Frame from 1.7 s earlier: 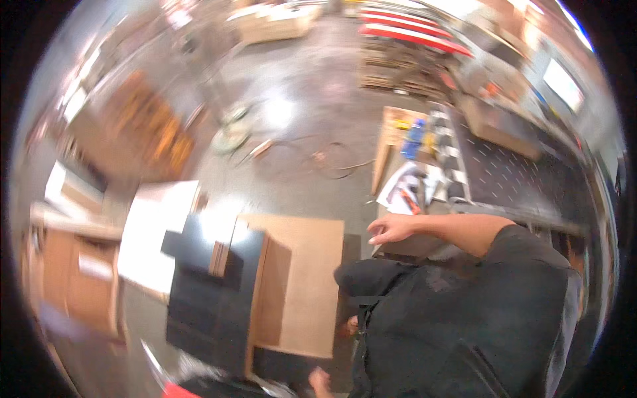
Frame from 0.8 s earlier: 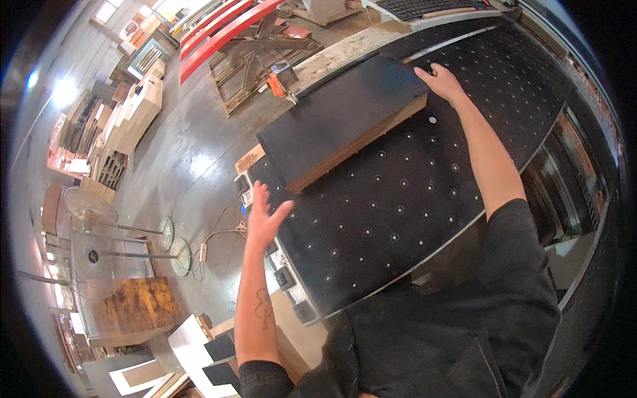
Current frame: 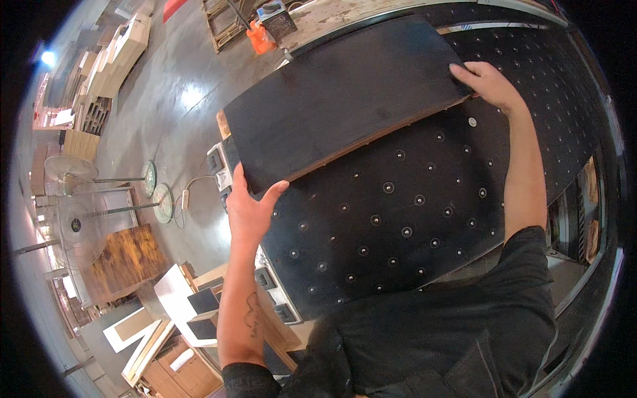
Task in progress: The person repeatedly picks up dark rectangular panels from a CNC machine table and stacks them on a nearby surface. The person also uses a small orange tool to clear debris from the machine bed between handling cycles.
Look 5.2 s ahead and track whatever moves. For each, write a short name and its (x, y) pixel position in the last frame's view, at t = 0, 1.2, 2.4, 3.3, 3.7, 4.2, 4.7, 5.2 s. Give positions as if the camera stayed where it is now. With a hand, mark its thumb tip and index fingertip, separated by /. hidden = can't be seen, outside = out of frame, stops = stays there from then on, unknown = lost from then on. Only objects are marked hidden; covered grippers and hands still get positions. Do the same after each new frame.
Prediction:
stack of dark rectangular panels: (343, 104) (306, 280) (265, 350) (309, 327) (310, 328) (310, 326) (308, 331) (309, 333)
left hand: (278, 179)/(240, 163) (236, 334)/(255, 321) (269, 387)/(270, 378) (344, 335)/(343, 327) (346, 329)/(343, 322) (339, 334)/(338, 326) (331, 338)/(332, 330) (334, 331)/(343, 321)
right hand: (450, 69)/(460, 85) (327, 186)/(335, 162) (211, 328)/(221, 321) (288, 344)/(286, 335) (291, 348)/(288, 341) (300, 324)/(299, 309) (305, 331)/(307, 320) (307, 327)/(303, 310)

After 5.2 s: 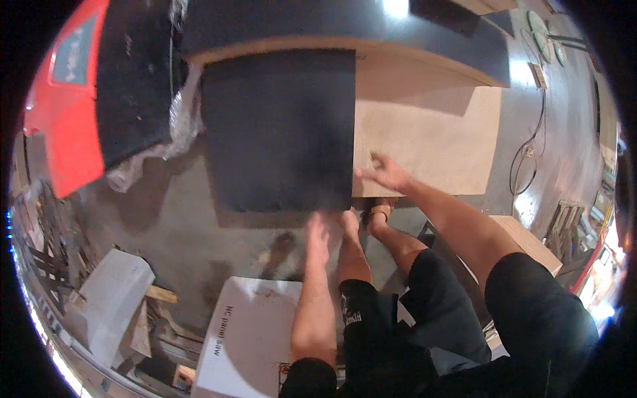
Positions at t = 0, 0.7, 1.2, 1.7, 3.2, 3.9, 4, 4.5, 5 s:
orange air blow gun with hose: hidden (530, 385) (530, 385) (530, 385) hidden outside outside outside outside
left hand: (314, 215)/(316, 216) (360, 197)/(343, 208) (466, 255)/(447, 243) (461, 363)/(456, 347) outside/(498, 397) outside outside outside outside
right hand: (357, 173)/(375, 157) (536, 349)/(540, 326) outside/(512, 396) outside outside/(339, 391) (335, 379)/(326, 371) stops

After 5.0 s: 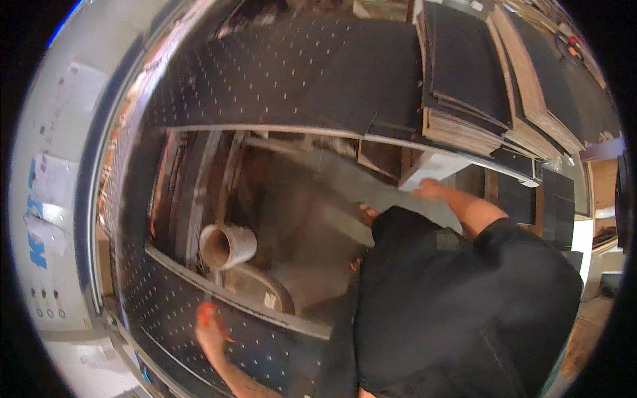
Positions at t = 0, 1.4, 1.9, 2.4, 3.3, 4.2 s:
orange air blow gun with hose: (206, 314) (372, 244) (349, 246) (325, 246) (196, 289) (229, 381)
left hand: (211, 310)/(218, 318) (373, 249)/(374, 252) (332, 277)/(328, 282) (331, 247)/(324, 251) (212, 282)/(219, 286) (248, 367)/(254, 371)
right hand: (410, 194)/(422, 189) (465, 197)/(466, 200) (446, 194)/(447, 195) (335, 183)/(343, 182) (218, 228)/(211, 231) (212, 284)/(206, 284)

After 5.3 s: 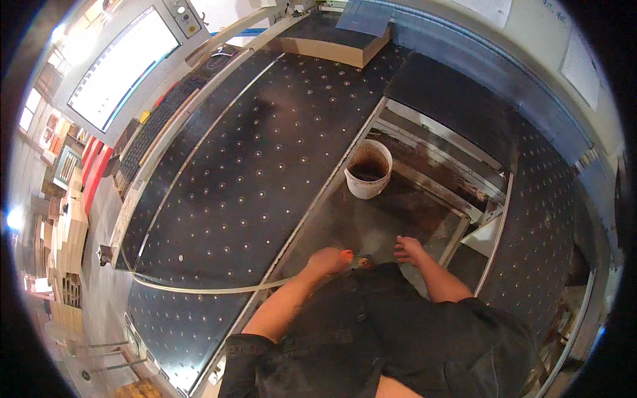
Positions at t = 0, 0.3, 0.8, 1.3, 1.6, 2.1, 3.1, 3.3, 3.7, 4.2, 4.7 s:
orange air blow gun with hose: (345, 257) (313, 295) hidden hidden hidden (317, 302) hidden hidden hidden hidden hidden
left hand: (352, 261)/(338, 264) (316, 297)/(311, 297) (303, 320)/(299, 323) (321, 292)/(313, 298) (320, 300)/(321, 300) (321, 309)/(329, 302) (303, 294)/(297, 296) (301, 293)/(294, 298) (321, 291)/(312, 289) (299, 296)/(289, 302) (317, 291)/(303, 297)
right hand: (398, 237)/(398, 240) (394, 240)/(395, 244) (399, 246)/(402, 248) (389, 251)/(394, 253) (380, 253)/(385, 253) (380, 253)/(385, 253) (391, 257)/(397, 258) (390, 255)/(395, 256) (387, 255)/(392, 253) stops

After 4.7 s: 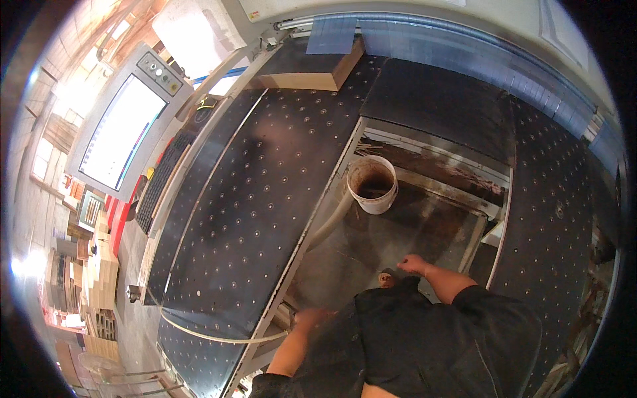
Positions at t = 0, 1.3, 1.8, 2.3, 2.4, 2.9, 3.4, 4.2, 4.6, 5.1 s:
orange air blow gun with hose: hidden hidden (328, 306) (327, 296) (328, 293) (227, 231) (160, 216) (156, 305) (122, 316) (136, 306)
left hand: (328, 313)/(317, 320) (315, 320)/(307, 322) (334, 308)/(329, 314) (335, 298)/(332, 299) (337, 296)/(333, 293) (241, 232)/(238, 236) (175, 213)/(172, 213) (184, 300)/(179, 290) (130, 306)/(127, 305) (141, 302)/(136, 302)
right hand: (396, 266)/(403, 265) (397, 266)/(404, 265) (397, 266)/(403, 264) (397, 263)/(403, 262) (397, 263)/(403, 263) (400, 259)/(406, 258) (401, 267)/(409, 266) (284, 208)/(284, 201) (250, 255)/(247, 248) (245, 258)/(241, 252)

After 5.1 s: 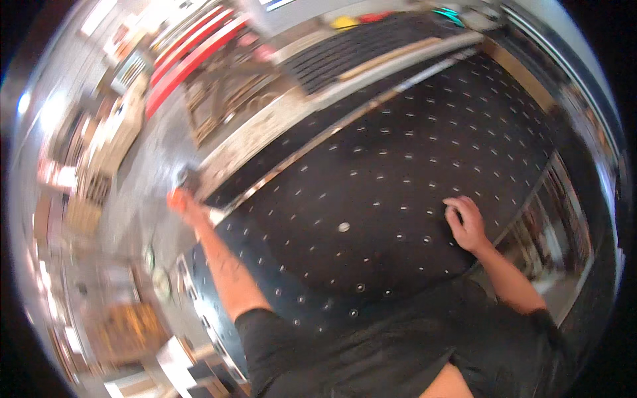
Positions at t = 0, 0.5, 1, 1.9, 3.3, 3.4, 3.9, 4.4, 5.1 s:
stack of dark rectangular panels: (534, 77) (534, 77) (534, 77) (534, 77) (514, 114) (502, 122) (398, 175) (320, 194) (254, 207)
left hand: (183, 192)/(172, 190) (211, 197)/(205, 201) (418, 189)/(409, 184) (532, 129)/(520, 126) (493, 151)/(475, 147) (472, 164)/(454, 160) (313, 241)/(299, 234) (246, 265)/(239, 271) (257, 210)/(269, 242)
right hand: (449, 213)/(449, 203) (445, 208)/(438, 202) (537, 161)/(520, 169) (564, 97)/(559, 99) (555, 114)/(546, 109) (549, 123)/(541, 115) (483, 161)/(477, 145) (426, 178)/(415, 154) (507, 188)/(507, 164)

